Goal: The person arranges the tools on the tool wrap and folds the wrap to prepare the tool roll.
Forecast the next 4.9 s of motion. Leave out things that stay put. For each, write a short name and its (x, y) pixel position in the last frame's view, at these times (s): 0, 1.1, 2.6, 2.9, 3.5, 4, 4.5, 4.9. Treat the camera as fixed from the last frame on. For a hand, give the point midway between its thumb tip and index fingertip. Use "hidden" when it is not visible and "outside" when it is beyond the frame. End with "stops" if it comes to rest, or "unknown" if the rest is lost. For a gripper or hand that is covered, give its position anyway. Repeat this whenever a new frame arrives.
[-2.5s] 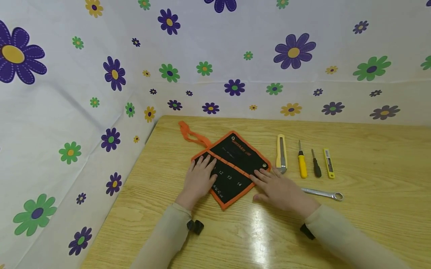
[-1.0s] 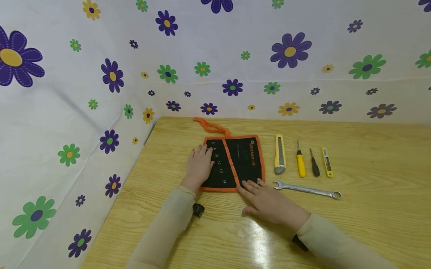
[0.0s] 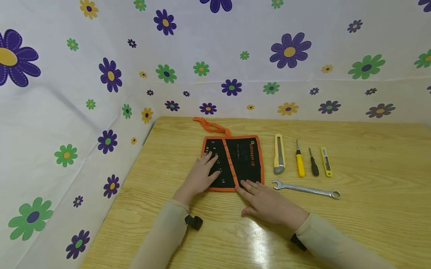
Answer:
silver combination wrench: (306, 189) (306, 189) (306, 189) (306, 189) (306, 189) (307, 189) (304, 181) (303, 179)
left hand: (220, 162) (223, 173) stops

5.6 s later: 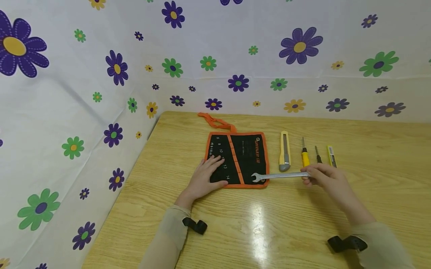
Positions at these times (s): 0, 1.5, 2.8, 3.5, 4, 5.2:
silver combination wrench: (286, 176) (254, 177) (244, 177) (244, 177) (244, 178) (246, 180)
right hand: (303, 169) (276, 173) (267, 176) (258, 176) (257, 176) (272, 175)

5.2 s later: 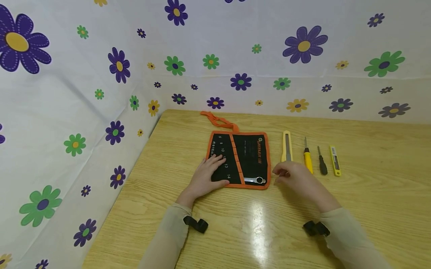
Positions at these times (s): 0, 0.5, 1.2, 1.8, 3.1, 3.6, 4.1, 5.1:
large pale yellow utility knife: (287, 150) (287, 150) (287, 150) (286, 150) (287, 142) (273, 157) (270, 162) (262, 164)
right hand: (274, 175) (284, 161) (280, 158) (286, 157) (296, 141) (285, 148) (280, 152) (274, 157)

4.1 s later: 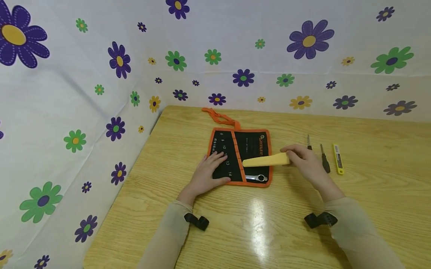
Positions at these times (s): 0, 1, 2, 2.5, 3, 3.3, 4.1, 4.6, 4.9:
large pale yellow utility knife: (272, 160) (264, 162) (255, 163) (251, 163) (248, 163) stops
right hand: (283, 150) (277, 155) (274, 160) (268, 159) (264, 160) (260, 160) (254, 162) (260, 161) (275, 162)

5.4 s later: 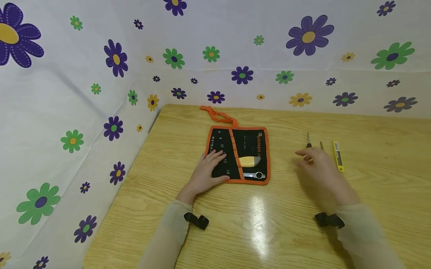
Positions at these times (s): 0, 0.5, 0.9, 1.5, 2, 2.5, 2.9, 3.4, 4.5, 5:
yellow-handled screwdriver: (309, 146) (309, 146) (309, 152) (309, 152) (308, 147) (289, 144) (271, 150) (258, 152) (243, 151) (243, 151)
right hand: (296, 157) (307, 151) (305, 151) (305, 151) (307, 148) (292, 145) (273, 149) (260, 151) (247, 149) (247, 151)

